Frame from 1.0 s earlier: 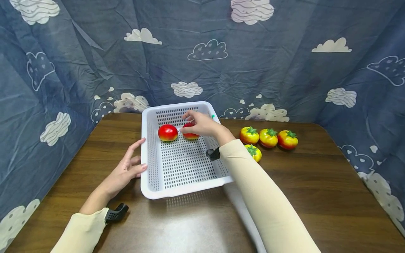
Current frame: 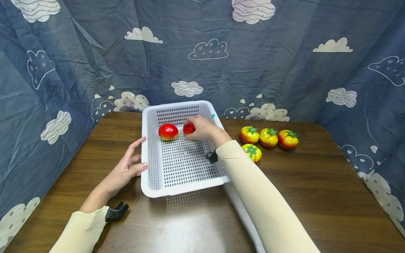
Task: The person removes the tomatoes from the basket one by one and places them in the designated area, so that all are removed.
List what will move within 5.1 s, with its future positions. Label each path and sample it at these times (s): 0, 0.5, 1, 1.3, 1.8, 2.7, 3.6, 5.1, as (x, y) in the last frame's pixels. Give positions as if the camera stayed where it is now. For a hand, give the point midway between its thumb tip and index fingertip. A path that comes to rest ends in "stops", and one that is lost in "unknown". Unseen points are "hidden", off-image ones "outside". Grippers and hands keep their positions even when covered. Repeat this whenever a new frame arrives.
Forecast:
red and yellow tomato: (190, 130) (190, 131) (188, 133) (186, 135) (186, 137) (186, 137) (186, 136) (196, 134)
right hand: (191, 132) (193, 133) (193, 135) (193, 136) (191, 137) (191, 137) (192, 136) (201, 135)

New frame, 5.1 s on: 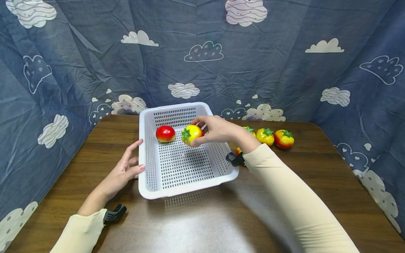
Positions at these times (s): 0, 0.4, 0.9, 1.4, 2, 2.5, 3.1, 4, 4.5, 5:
red and yellow tomato: (192, 135) (196, 135) (204, 134) (212, 133) (225, 133) (234, 134) (244, 135) (263, 139) (269, 144) (274, 147)
right hand: (198, 136) (202, 135) (211, 133) (220, 132) (232, 132) (241, 133) (252, 135) (270, 139) (276, 143) (281, 145)

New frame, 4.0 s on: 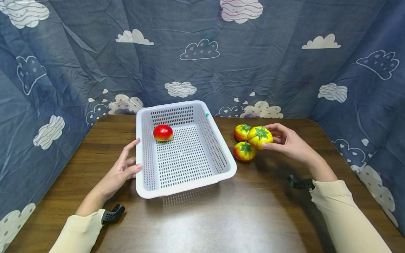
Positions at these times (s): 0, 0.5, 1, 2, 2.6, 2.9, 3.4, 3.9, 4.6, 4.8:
red and yellow tomato: (260, 137) (266, 141) (271, 144) (270, 151) (267, 154) stops
right hand: (268, 137) (274, 140) (278, 143) (279, 149) (275, 152) (274, 151) (275, 150) (278, 144) (261, 123) (247, 119)

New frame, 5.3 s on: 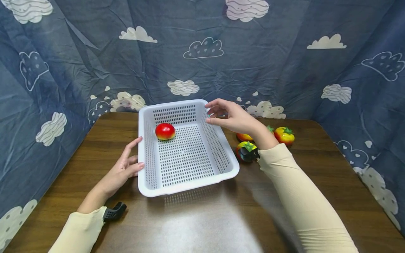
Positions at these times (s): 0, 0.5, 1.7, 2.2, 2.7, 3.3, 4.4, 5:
red and yellow tomato: (165, 131) (165, 131) (163, 131) (163, 136) (162, 140) (162, 140) (165, 136) (173, 133)
right hand: (212, 116) (180, 121) (167, 130) (166, 134) (167, 140) (168, 138) (172, 133) (180, 131)

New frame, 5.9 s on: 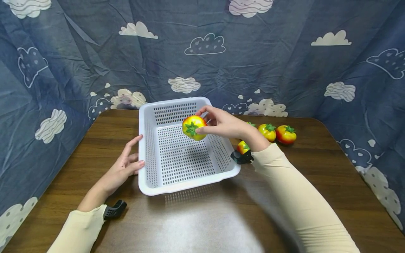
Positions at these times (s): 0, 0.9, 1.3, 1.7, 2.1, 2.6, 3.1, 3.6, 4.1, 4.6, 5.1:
red and yellow tomato: (194, 128) (220, 125) (232, 128) (245, 131) (259, 134) (279, 139) (291, 145) (295, 153) (293, 157) stops
right hand: (203, 125) (229, 123) (241, 124) (254, 127) (269, 131) (289, 137) (301, 143) (305, 149) (302, 153) stops

